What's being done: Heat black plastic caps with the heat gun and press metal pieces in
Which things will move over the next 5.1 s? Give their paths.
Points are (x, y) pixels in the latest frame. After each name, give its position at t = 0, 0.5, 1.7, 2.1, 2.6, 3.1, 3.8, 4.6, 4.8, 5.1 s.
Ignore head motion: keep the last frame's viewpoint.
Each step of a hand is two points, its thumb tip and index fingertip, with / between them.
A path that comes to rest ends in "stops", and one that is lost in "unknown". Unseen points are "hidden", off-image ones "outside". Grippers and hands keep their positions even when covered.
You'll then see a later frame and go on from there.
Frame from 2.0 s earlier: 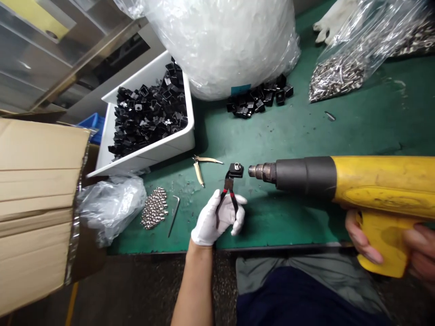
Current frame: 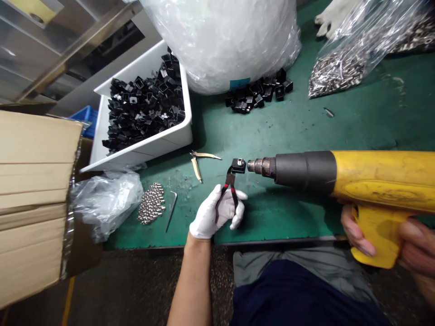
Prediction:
yellow heat gun: (364, 177) (364, 177) (364, 177) (364, 177) (365, 177) (364, 177) (365, 184) (367, 184) stops
red and black pliers: (229, 187) (229, 187) (230, 186) (230, 187) (231, 186) (231, 186) (231, 188) (238, 189) stops
left hand: (221, 185)/(247, 196) (221, 184)/(247, 196) (221, 184)/(247, 196) (221, 184)/(247, 196) (221, 184)/(248, 196) (222, 184)/(248, 196) (230, 195)/(244, 190) (239, 198)/(248, 191) stops
right hand: (403, 223)/(361, 224) (406, 223)/(362, 225) (403, 224)/(358, 219) (407, 223)/(360, 217) (406, 223)/(360, 218) (406, 224)/(358, 215) (402, 235)/(355, 215) (403, 234)/(361, 224) (404, 234)/(361, 224) (407, 234)/(362, 223)

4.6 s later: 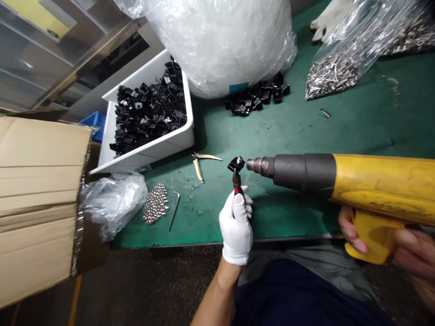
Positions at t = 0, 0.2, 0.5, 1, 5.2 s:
red and black pliers: (237, 188) (238, 189) (238, 189) (239, 188) (222, 205)
black plastic cap with metal insert: (237, 164) (237, 164) (236, 164) (239, 163) (232, 198)
left hand: (238, 197)/(247, 190) (238, 197)/(248, 191) (238, 197)/(248, 190) (240, 197)/(248, 191) (226, 199)/(221, 208)

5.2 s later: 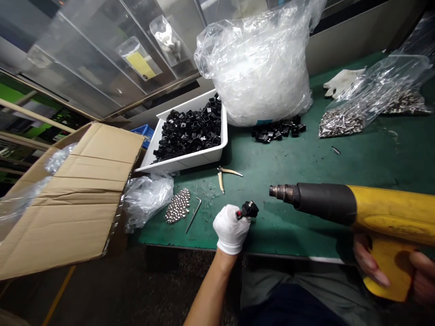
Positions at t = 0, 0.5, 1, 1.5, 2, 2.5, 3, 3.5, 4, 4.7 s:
black plastic cap with metal insert: (250, 209) (243, 216) (242, 217) (242, 216) stops

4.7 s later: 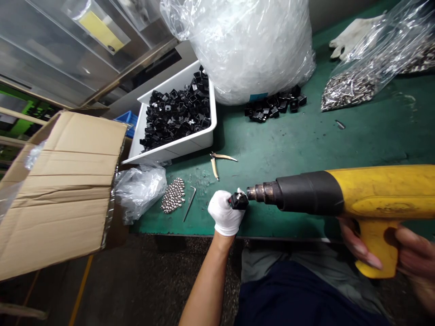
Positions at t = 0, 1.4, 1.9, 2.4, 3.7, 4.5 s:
yellow heat gun: (366, 193) outside hidden hidden hidden hidden
red and black pliers: (229, 201) hidden (236, 184) (242, 190) (294, 203) (300, 210)
black plastic cap with metal insert: (239, 200) hidden (241, 169) (230, 169) (271, 183) (276, 197)
metal hex key: (190, 203) (190, 203) (190, 203) (190, 203) (196, 191) (253, 205)
right hand: (396, 230)/(349, 226) outside unknown

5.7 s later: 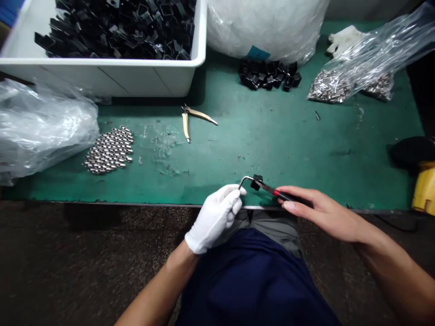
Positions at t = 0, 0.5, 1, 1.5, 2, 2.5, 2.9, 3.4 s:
red and black pliers: (278, 194) (277, 197) (280, 194) (282, 202) (282, 208) (285, 219) (283, 219) (280, 218)
black plastic cap with metal insert: (256, 182) (250, 177) (252, 182) (257, 188) (261, 194) (266, 204) (265, 200) (266, 199)
metal hex key: (241, 183) (241, 182) (238, 184) (243, 188) (247, 191) (258, 198) stops
left hand: (241, 191)/(245, 194) (238, 188)/(243, 194) (236, 190)/(240, 193) (240, 195)/(243, 197) (247, 198)/(250, 206) (259, 208)/(253, 223) (255, 203)/(254, 222) (256, 205)/(252, 220)
right hand: (284, 205)/(273, 192) (287, 208)/(273, 193) (290, 202)/(273, 193) (291, 208)/(277, 212) (283, 222)/(278, 224) (283, 231)/(280, 239) (279, 229)/(276, 238) (278, 227)/(275, 238)

